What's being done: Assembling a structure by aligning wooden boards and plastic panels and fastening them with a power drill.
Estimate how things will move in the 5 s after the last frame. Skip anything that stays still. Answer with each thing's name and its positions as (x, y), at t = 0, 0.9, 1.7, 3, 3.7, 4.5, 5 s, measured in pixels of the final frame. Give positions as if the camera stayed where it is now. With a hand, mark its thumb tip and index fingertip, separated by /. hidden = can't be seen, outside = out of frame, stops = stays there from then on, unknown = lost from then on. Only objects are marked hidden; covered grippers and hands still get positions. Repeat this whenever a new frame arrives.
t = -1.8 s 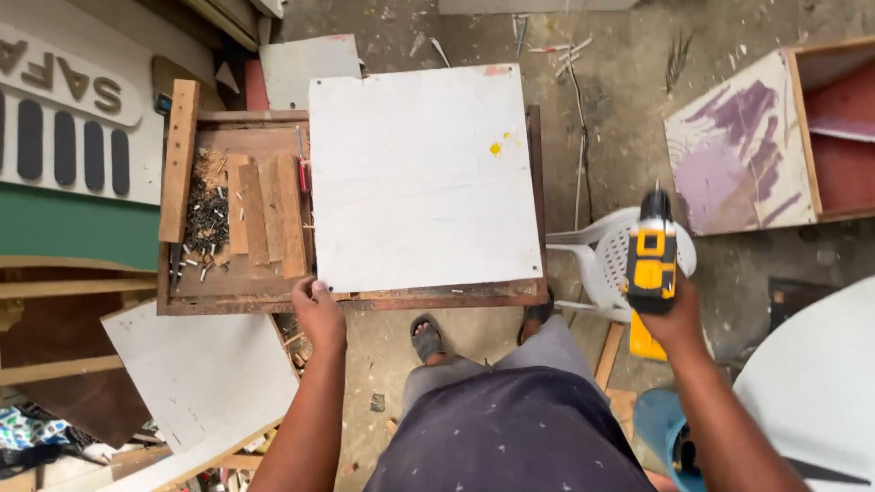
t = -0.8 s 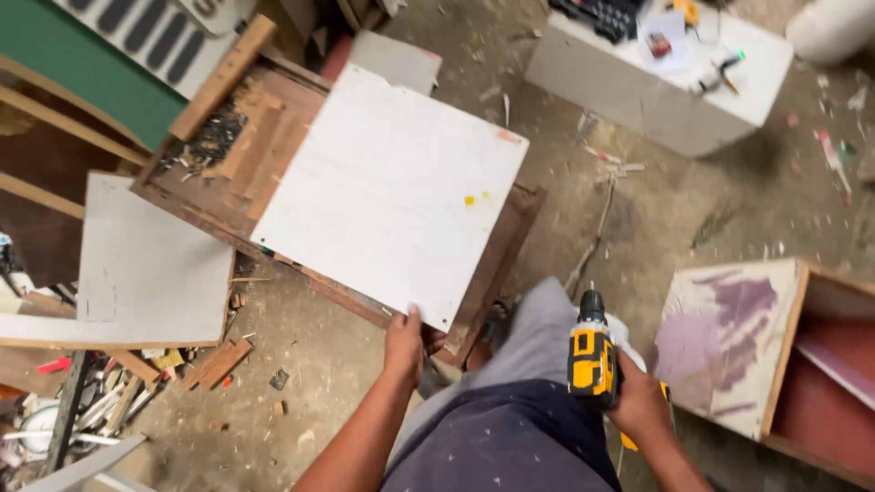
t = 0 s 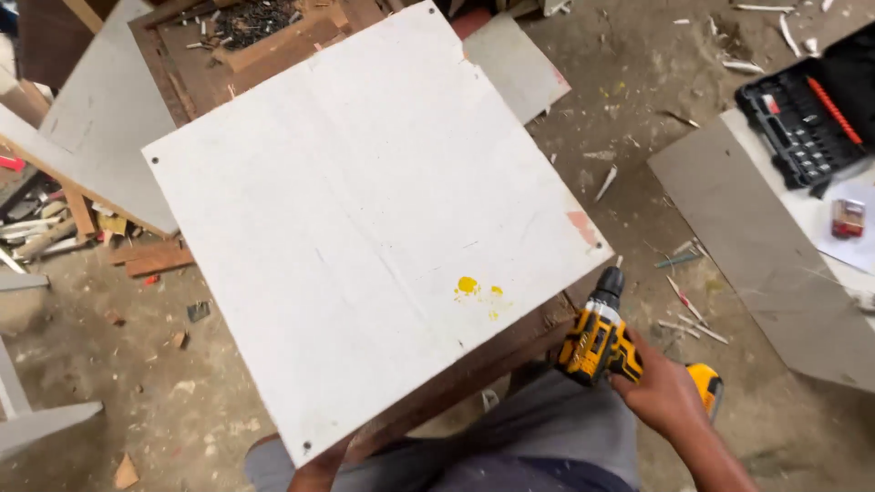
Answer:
yellow and black cordless drill: (612, 350) (487, 373) (499, 481) stops
wooden frame with white panels: (376, 225) (383, 241) (336, 231) (418, 414) (439, 442) (427, 459) (400, 462)
left hand: (352, 456)/(310, 407) (249, 301)/(215, 273) outside outside/(249, 472) outside outside/(161, 474) outside/(122, 439)
right hand: (613, 378)/(626, 324) (460, 347)/(478, 319) (614, 99)/(598, 82) (540, 489)/(548, 434) outside/(555, 467) outside/(558, 458) outside/(546, 450)

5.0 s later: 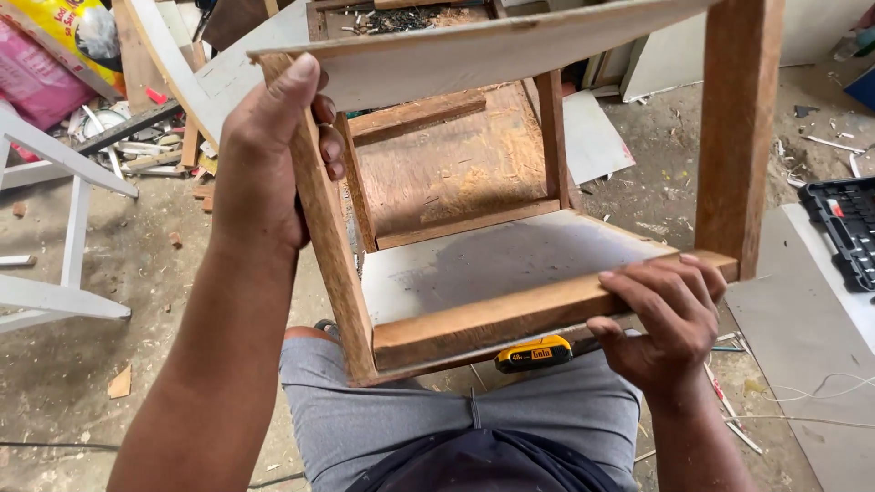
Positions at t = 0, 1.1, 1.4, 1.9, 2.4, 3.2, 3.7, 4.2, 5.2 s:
left hand: (308, 67)/(319, 88) (271, 62)/(318, 81) (242, 68)/(316, 81) (228, 66)/(316, 89) (278, 86)/(302, 102) (292, 110)/(300, 120) (282, 92)/(300, 108) (283, 91)/(292, 104) (282, 92)/(279, 96)
right hand: (591, 321)/(601, 281) (581, 320)/(597, 279) (581, 321)/(597, 280) (581, 324)/(597, 284) (581, 325)/(596, 286) (580, 340)/(598, 305) (580, 331)/(599, 295) stops

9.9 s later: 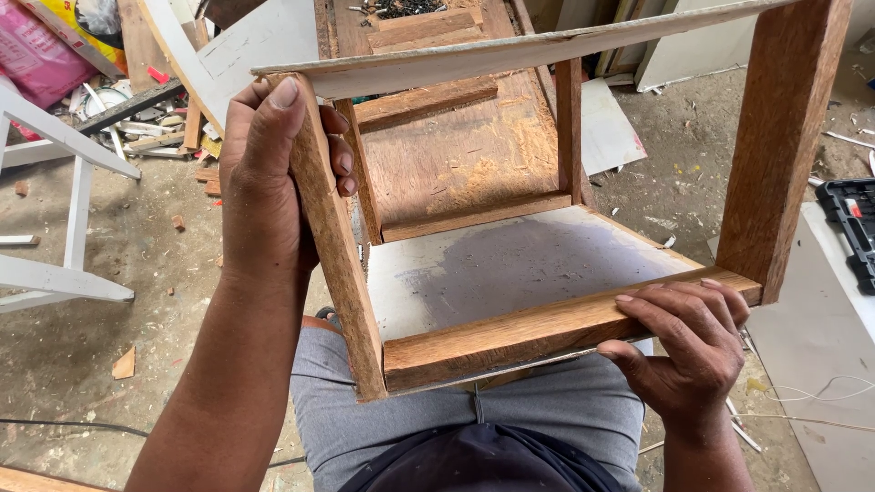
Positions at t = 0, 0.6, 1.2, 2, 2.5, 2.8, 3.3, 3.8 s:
wooden frame with white panels: (515, 202) (515, 203) (517, 205) (516, 204) (511, 184) (500, 136) (491, 97) (481, 88)
left hand: (291, 92)/(289, 96) (288, 93)/(289, 95) (288, 94)/(289, 96) (288, 94)/(290, 98) (172, 241)/(293, 141) (398, 329)/(375, 255) (393, 251)/(384, 234) (386, 236)/(376, 215)
right hand: (601, 345)/(618, 305) (600, 344)/(620, 305) (604, 348)/(622, 307) (604, 348)/(622, 307) (601, 329)/(625, 281) (831, 274)/(842, 197) (636, 238)/(624, 232) (508, 318)/(545, 290)

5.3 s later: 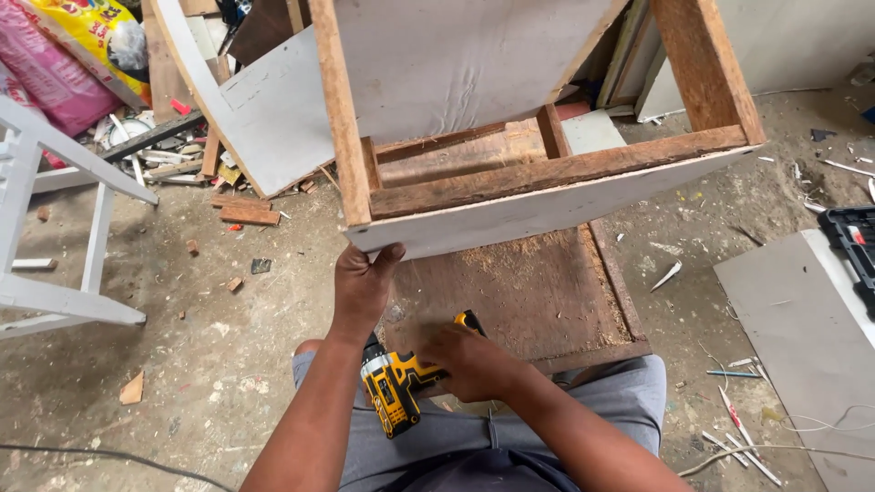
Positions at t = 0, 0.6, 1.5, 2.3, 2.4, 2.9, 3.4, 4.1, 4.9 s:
yellow and black cordless drill: (410, 374) (418, 374) (418, 374) (418, 374) (418, 374) (418, 374) (418, 374) (418, 374) (407, 422)
wooden frame with white panels: (499, 102) (505, 157) (545, 121) (481, 171) (453, 160) (448, 142) (483, 160) (486, 151) (493, 179)
left hand: (404, 244)/(403, 226) (413, 309)/(388, 276) (389, 49)/(383, 67) (429, 14)/(415, 15) outside (468, 50)/(423, 39) (490, 100)/(418, 98) (446, 273)/(444, 253) (388, 390)/(354, 400)
right hand: (438, 378)/(426, 368) (610, 242)/(627, 224) (708, 63)/(714, 64) (715, 59)/(717, 77) (805, 121)/(784, 144) (674, 107)/(628, 102) (668, 88)/(629, 89) (678, 90)/(651, 89) (681, 163)/(651, 133)

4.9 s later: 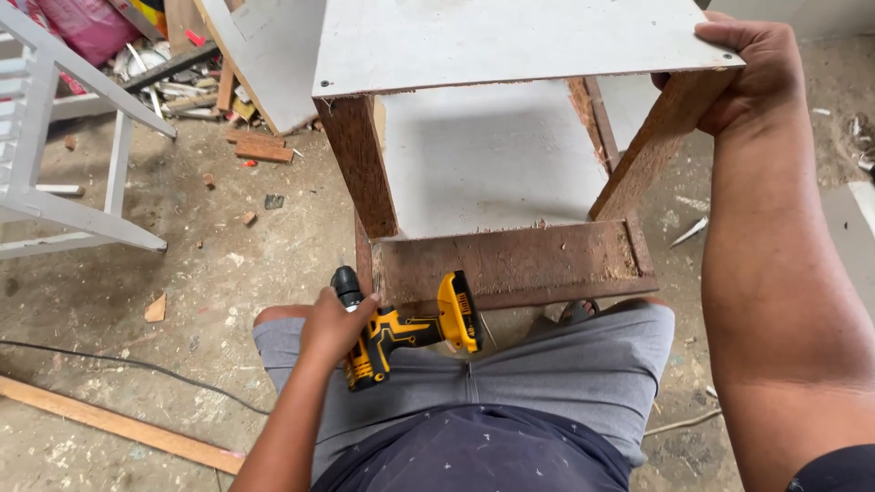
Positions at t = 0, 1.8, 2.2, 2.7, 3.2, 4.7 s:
yellow and black cordless drill: (396, 331) (529, 73) (529, 73) (529, 73) (529, 73) hidden
wooden frame with white panels: (506, 102) (538, 124) stops
long brown wooden board: (450, 68) (450, 68) (454, 84) (408, 14) (185, 67) (469, 306)
left hand: (377, 296)/(346, 307) (329, 89)/(325, 65) (371, 71)/(367, 51) outside (4, 42)/(23, 58) (363, 322)/(356, 292)

